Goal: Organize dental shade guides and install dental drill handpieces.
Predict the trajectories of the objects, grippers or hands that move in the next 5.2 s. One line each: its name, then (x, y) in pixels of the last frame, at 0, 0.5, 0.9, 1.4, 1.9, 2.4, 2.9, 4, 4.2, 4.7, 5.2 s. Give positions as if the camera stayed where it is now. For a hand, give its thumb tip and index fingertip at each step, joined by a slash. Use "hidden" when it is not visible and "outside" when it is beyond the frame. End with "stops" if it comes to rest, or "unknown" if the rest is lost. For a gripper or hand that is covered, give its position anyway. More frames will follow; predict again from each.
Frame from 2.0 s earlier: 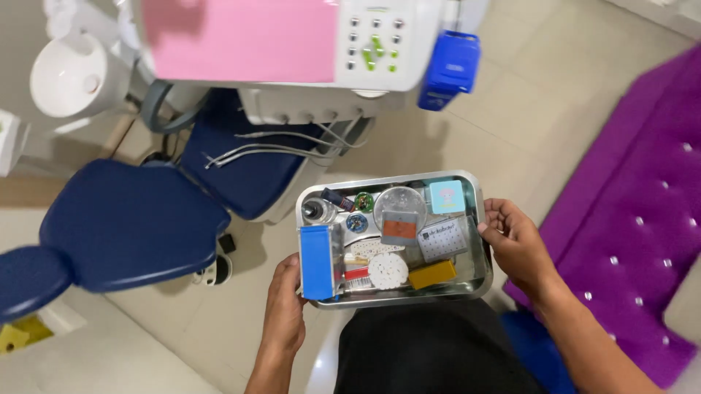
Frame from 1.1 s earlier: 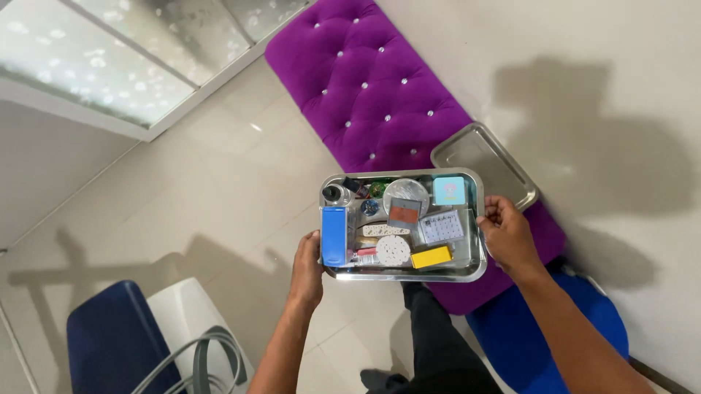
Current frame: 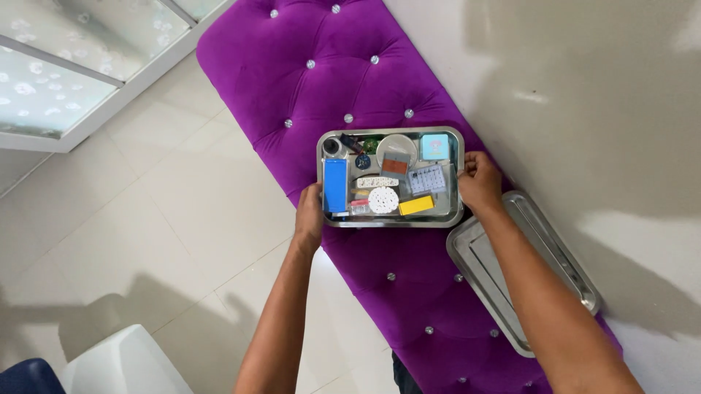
steel tray of dental supplies: (390, 178) (389, 189) (364, 238) (364, 238) hidden hidden hidden hidden hidden hidden hidden
left hand: (315, 184)/(322, 181) (323, 182)/(300, 169) (305, 352)/(282, 310) outside outside outside outside outside outside outside outside
right hand: (459, 170)/(463, 159) (442, 165)/(454, 142) (361, 295)/(359, 265) outside outside outside outside outside outside outside outside

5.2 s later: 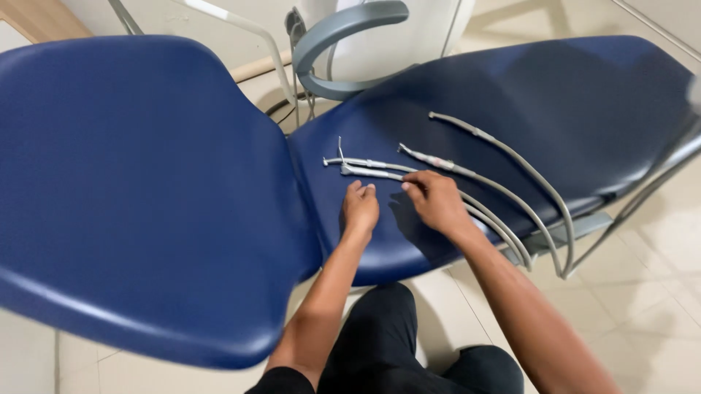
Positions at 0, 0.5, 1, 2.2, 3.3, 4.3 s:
dark metal dental handpiece: (455, 121) (455, 121) (455, 121) (455, 121) (699, 170) outside
silver contra-angle handpiece with pink band: (429, 160) (429, 160) (429, 160) (438, 150) (419, 149) (441, 134)
air-water syringe with thin nozzle: (364, 172) (353, 163) (452, 152) (366, 173) (377, 178) (377, 178)
left hand: (370, 185)/(359, 182) (356, 177)/(346, 171) (454, 166)/(456, 148) (361, 168)/(365, 166) (453, 146)/(415, 140) (474, 154)/(458, 157)
right hand: (406, 185)/(406, 178) (367, 173)/(368, 167) (467, 182)/(468, 167) (467, 157)/(468, 152) outside outside

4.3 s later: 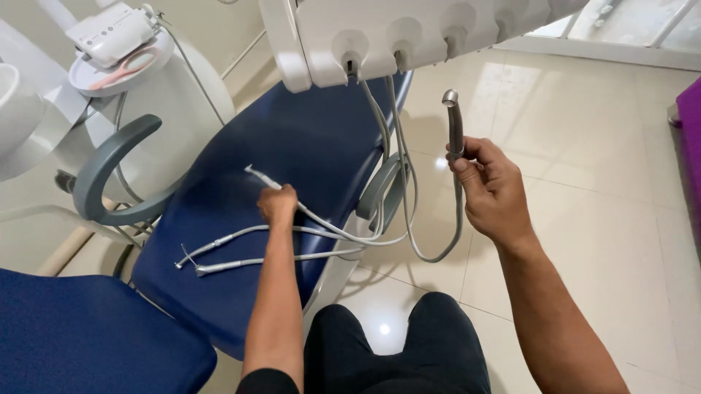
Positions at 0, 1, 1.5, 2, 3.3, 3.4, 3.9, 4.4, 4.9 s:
dark metal dental handpiece: (455, 126) (476, 113) (474, 105) (481, 97) (633, 81) (634, 77) (605, 30) outside outside
silver contra-angle handpiece with pink band: (268, 182) (410, 138) (417, 121) (405, 120) (344, 105) (335, 112) (444, 58) outside (430, 170)
left hand: (287, 186)/(280, 194) (423, 173)/(412, 148) (422, 155)/(415, 123) (417, 154)/(405, 124) (386, 140)/(370, 69) (381, 146)/(366, 73) (474, 105)/(467, 63) (523, 20)/outside (442, 187)/(459, 160)
right hand: (456, 159)/(451, 147) (465, 155)/(459, 141) (460, 149)/(455, 132) (468, 144)/(463, 124) (643, 104)/(621, 87) (646, 100)/(629, 82) (598, 42)/(601, 17) (567, 15)/outside (552, 2)/outside

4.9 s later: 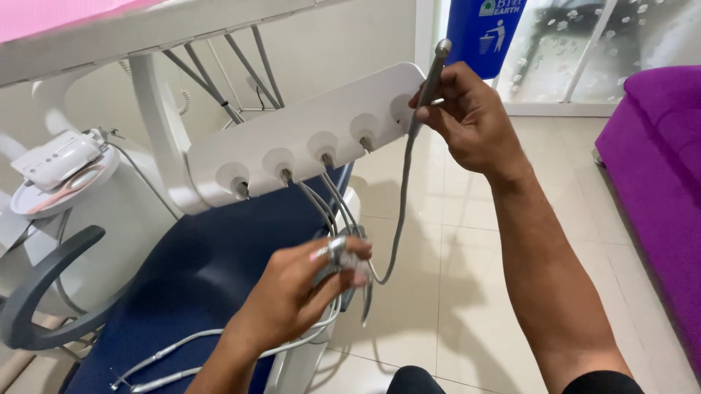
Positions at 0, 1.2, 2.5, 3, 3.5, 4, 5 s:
dark metal dental handpiece: (433, 77) (415, 89) (419, 98) (411, 100) (408, 92) stops
silver contra-angle handpiece with pink band: (346, 257) (303, 274) (310, 275) (315, 261) (343, 202) (395, 136) (374, 100)
left hand: (353, 275)/(363, 249) (322, 287)/(323, 262) (326, 288)/(328, 263) (332, 275)/(335, 251) (352, 223)/(360, 193) (403, 165)/(390, 139) (350, 151)/(336, 116)
right hand: (418, 108)/(427, 93) (406, 100)/(412, 97) (406, 106)/(412, 98) (405, 107)/(407, 103) (374, 235)/(367, 207) (380, 181)/(381, 161) (361, 127)/(371, 117)

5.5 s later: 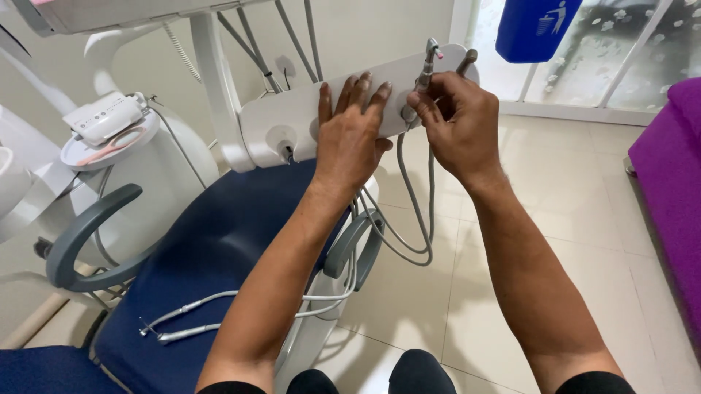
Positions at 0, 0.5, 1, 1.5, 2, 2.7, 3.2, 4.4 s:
air-water syringe with thin nozzle: (181, 334) (181, 334) (181, 334) (181, 334) (181, 334) (181, 334) (215, 323) (432, 234)
slim silver dental drill handpiece: (164, 317) (164, 317) (164, 317) (164, 317) (164, 317) (154, 322) (192, 315) (446, 226)
left hand: (386, 147)/(387, 86) (377, 136)/(386, 85) (378, 134)/(390, 81) (380, 157)/(380, 112) (194, 300)/(185, 290) (205, 337)/(184, 339) (226, 311)/(239, 314) (441, 251)/(444, 227)
right hand: (410, 95)/(420, 92) (407, 98)/(422, 99) (407, 103)/(416, 95) (420, 108)/(428, 97) (299, 207)/(302, 209) (187, 319)/(181, 310) (228, 319)/(228, 315) (435, 257)/(433, 249)

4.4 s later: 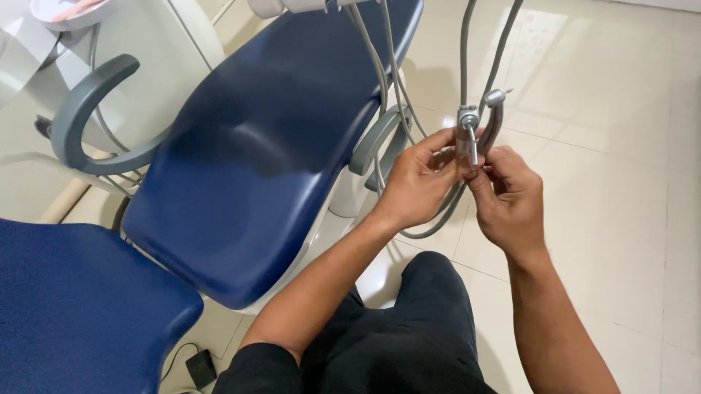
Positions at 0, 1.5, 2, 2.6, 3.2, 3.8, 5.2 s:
air-water syringe with thin nozzle: (468, 137) (428, 126) (395, 115) (367, 21) outside outside outside
slim silver dental drill handpiece: (492, 126) (469, 127) (465, 105) outside outside outside outside
left hand: (474, 158)/(482, 131) (450, 154)/(453, 135) (414, 133)/(413, 108) (388, 52)/(382, 5) outside outside outside
right hand: (465, 165)/(465, 156) (447, 166)/(444, 148) (446, 151)/(453, 129) (491, 56)/(513, 32) outside outside outside

